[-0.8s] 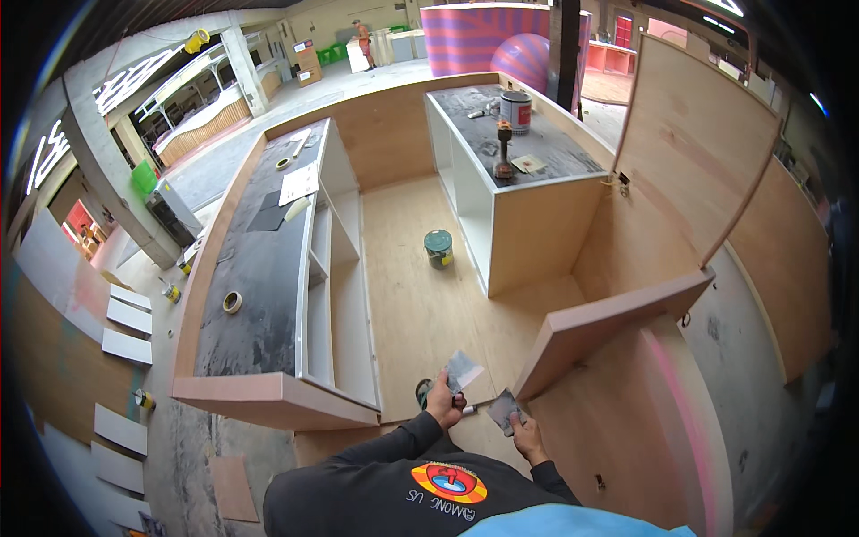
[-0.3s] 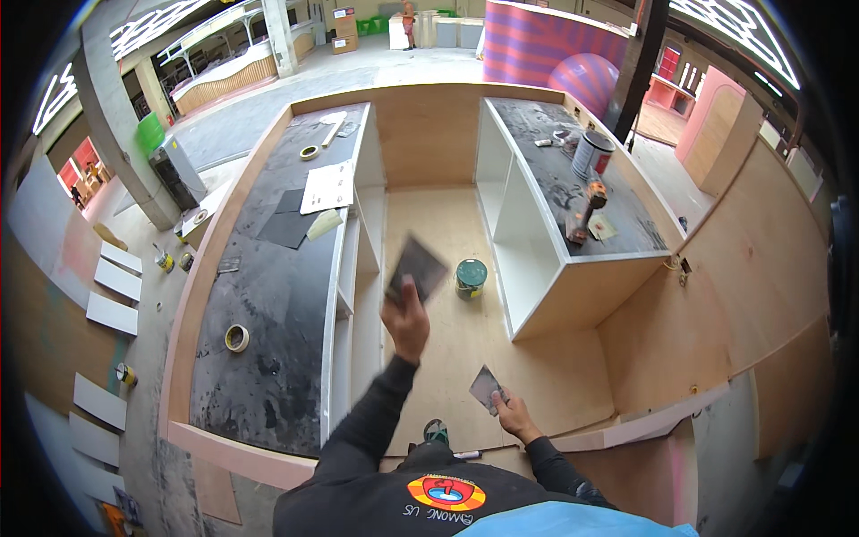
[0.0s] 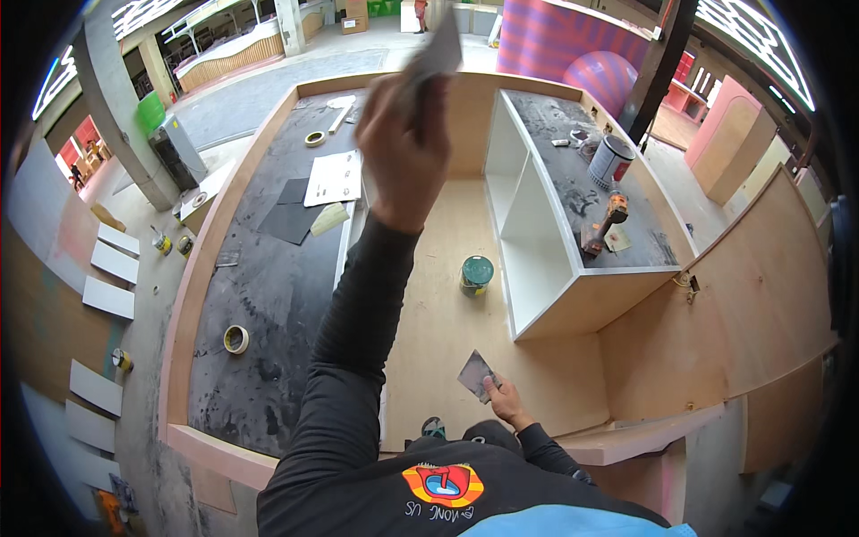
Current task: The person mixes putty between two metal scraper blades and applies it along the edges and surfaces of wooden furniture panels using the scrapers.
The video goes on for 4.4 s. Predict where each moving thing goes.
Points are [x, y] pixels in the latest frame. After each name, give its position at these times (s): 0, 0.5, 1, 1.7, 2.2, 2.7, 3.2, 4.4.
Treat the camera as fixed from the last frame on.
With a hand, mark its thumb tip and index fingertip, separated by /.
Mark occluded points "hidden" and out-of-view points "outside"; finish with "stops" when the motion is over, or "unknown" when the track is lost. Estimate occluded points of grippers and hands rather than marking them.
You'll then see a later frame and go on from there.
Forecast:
metal scraper blade: [435, 60] [473, 313] [488, 227] [473, 123] [452, 146] [446, 138] [489, 100] [449, 70]
metal scraper blade: [478, 376] [511, 321] [538, 218] [494, 124] [483, 122] [479, 132] [513, 109] [471, 81]
left hand: [439, 109]/[426, 99] [473, 310]/[465, 314] [479, 216]/[484, 224] [478, 126]/[485, 125] [454, 138]/[455, 147] [444, 135]/[449, 142] [488, 95]/[491, 101] [445, 67]/[451, 69]
right hand: [487, 377]/[483, 379] [518, 320]/[512, 322] [541, 223]/[542, 216] [496, 137]/[493, 122] [487, 129]/[482, 117] [479, 134]/[473, 129] [515, 112]/[511, 109] [481, 75]/[475, 80]

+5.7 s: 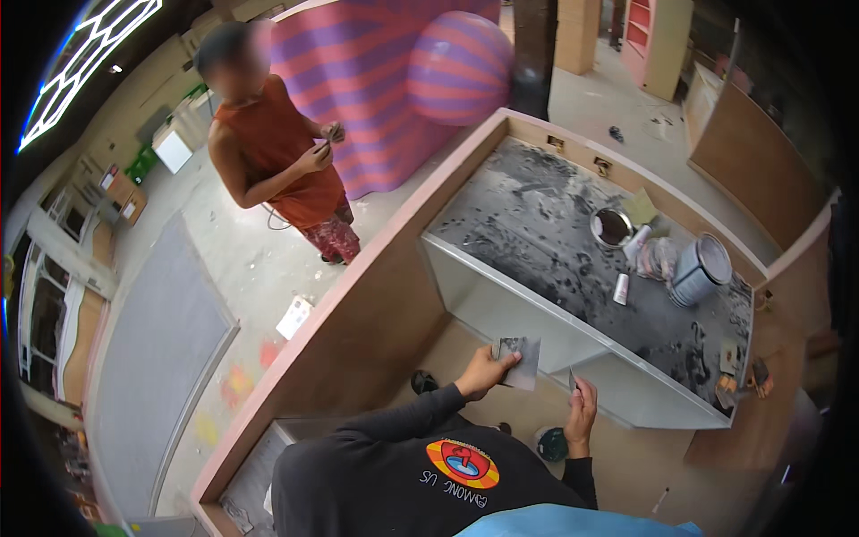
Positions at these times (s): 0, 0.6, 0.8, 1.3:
metal scraper blade: [519, 362] [532, 303] [507, 280] [509, 338]
metal scraper blade: [573, 384] [565, 366] [533, 326] [572, 353]
left hand: [522, 356]/[522, 353] [530, 309]/[531, 306] [503, 275]/[507, 279] [514, 313]/[516, 322]
right hand: [578, 392]/[576, 379] [559, 364]/[564, 350] [527, 332]/[531, 313] [560, 353]/[567, 344]

